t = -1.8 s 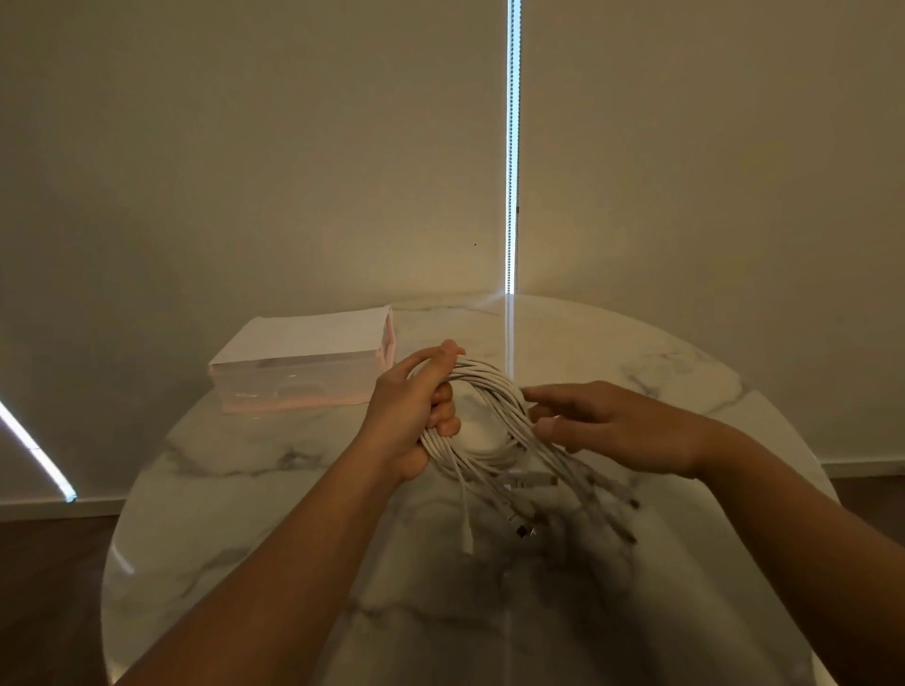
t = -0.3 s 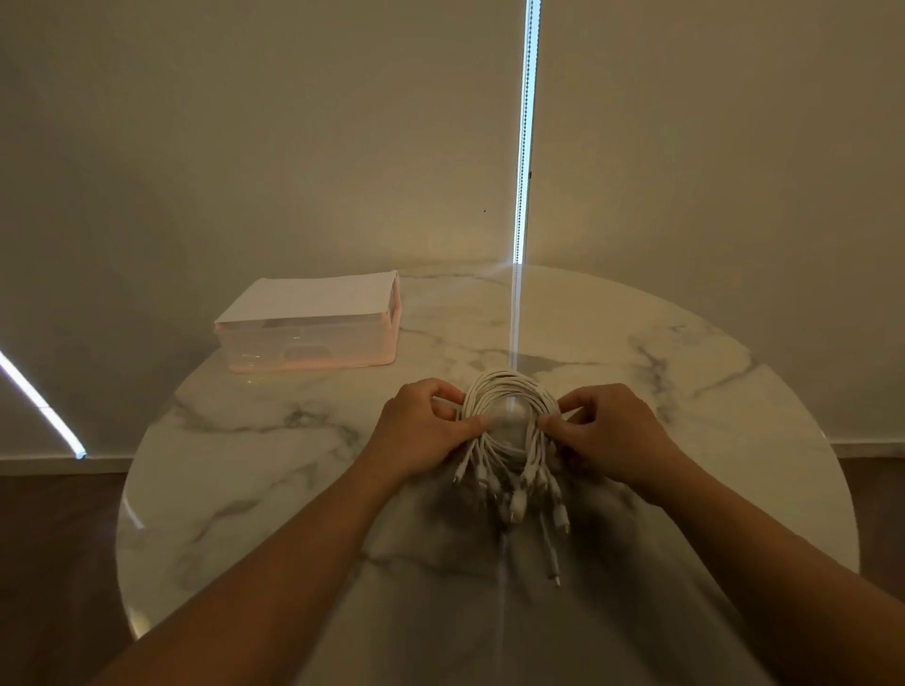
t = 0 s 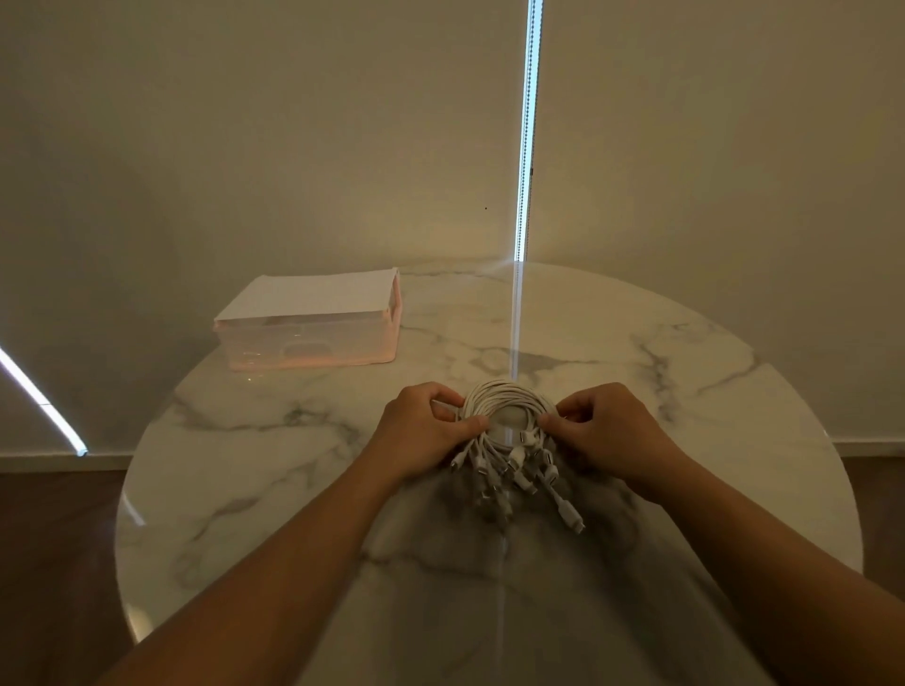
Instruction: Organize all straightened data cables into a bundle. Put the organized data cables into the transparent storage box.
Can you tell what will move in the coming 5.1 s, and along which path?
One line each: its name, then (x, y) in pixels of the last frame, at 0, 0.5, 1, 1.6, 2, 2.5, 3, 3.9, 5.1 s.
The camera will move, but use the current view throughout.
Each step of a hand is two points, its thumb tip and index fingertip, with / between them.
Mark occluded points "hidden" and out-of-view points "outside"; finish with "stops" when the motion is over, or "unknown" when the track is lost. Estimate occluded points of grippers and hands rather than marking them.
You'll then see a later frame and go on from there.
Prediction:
coiled bundle of white data cables: (509, 438) (509, 436) (509, 436) (509, 436) (509, 436) (509, 436) (509, 436) (494, 418) (443, 363)
transparent plastic storage box drawer: (307, 337) (307, 337) (307, 337) (309, 334) (301, 347) (288, 380) (284, 388) stops
left hand: (491, 419)/(465, 403) (435, 373)/(432, 379) (284, 348)/(293, 357) (282, 335)/(309, 342) (278, 355)/(303, 361) (259, 393)/(287, 398) (301, 399)/(317, 398) (466, 397)/(448, 384) (403, 359)/(408, 302)
right hand: (536, 416)/(549, 437) (542, 380)/(552, 411) (544, 381)/(540, 394) (543, 383)/(538, 395) (544, 383)/(538, 394) (547, 386)/(539, 398) (552, 387)/(556, 415) (525, 423)/(534, 403) (471, 348)/(457, 340)

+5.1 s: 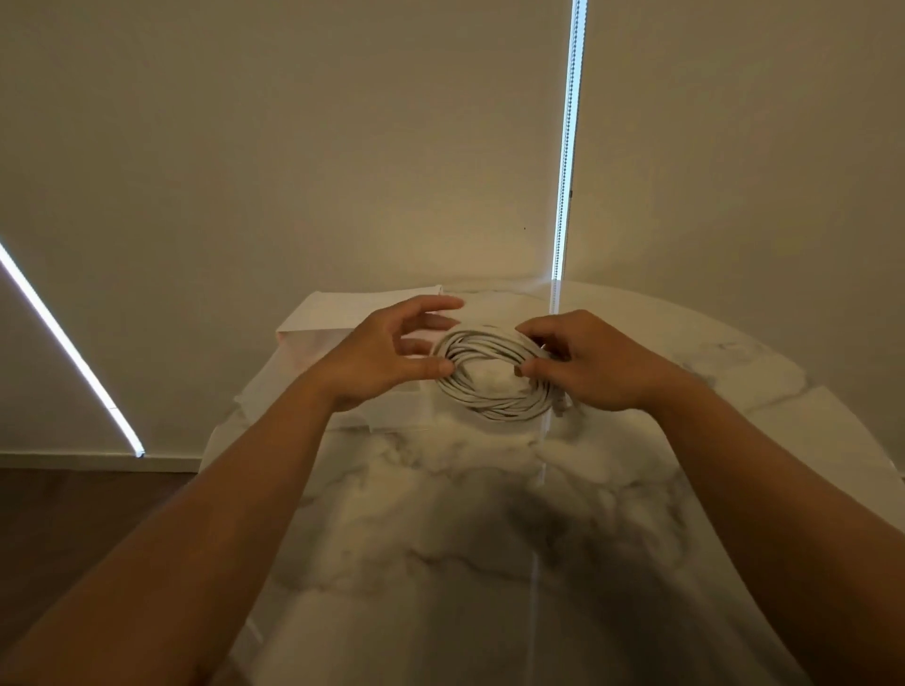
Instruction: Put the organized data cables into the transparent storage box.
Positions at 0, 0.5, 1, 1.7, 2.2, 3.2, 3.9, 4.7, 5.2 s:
coiled bundle of white data cables: (493, 373) (465, 326) (337, 305) (319, 363) (321, 376) (336, 377) (332, 377) (324, 369) (324, 369)
left hand: (455, 369)/(459, 316) (418, 318)/(431, 307) (289, 293)/(302, 284) (283, 359)/(291, 354) (314, 363)/(309, 337) (345, 376)/(336, 352) (348, 379)/(338, 354) (266, 398)/(258, 369) (280, 415)/(270, 366)
right hand: (518, 360)/(504, 352) (486, 391)/(488, 290) (364, 335)/(361, 271) (345, 389)/(346, 347) (347, 390)/(351, 359) (380, 351)/(384, 348) (391, 382)/(389, 378) (383, 373)/(401, 362) (397, 397)/(439, 338)

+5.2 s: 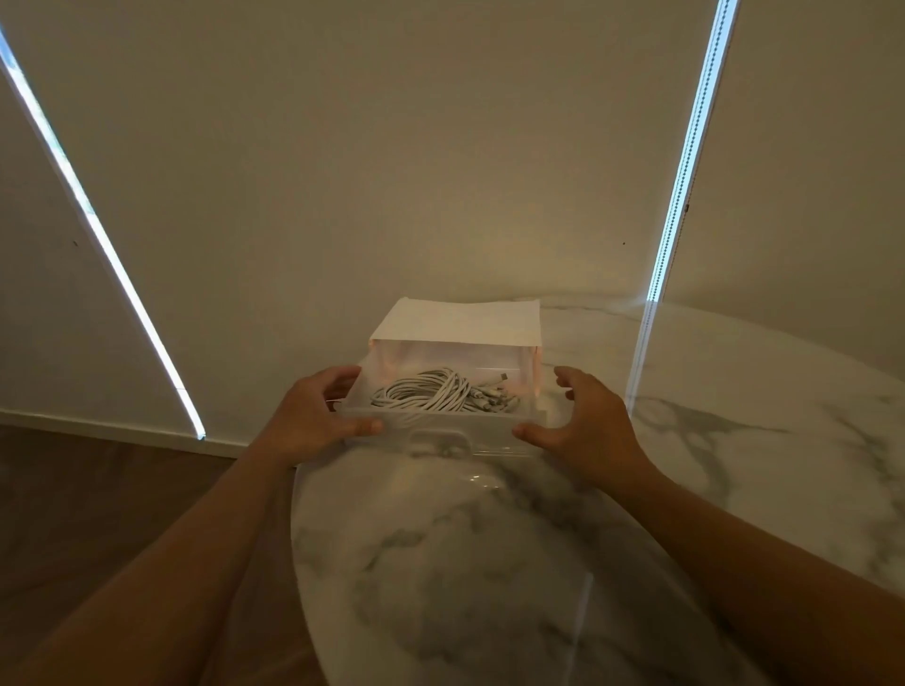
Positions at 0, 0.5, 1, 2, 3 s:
transparent plastic storage box drawer: (445, 416) (445, 397) (446, 386) (453, 369) (451, 365)
left hand: (387, 435)/(367, 375) (386, 418)/(376, 352) (395, 389)/(377, 351) (403, 365)/(372, 351) (406, 362)/(372, 352)
right hand: (509, 426)/(554, 363) (503, 419)/(555, 346) (504, 400)/(527, 359) (513, 367)/(537, 358) (513, 362)/(537, 363)

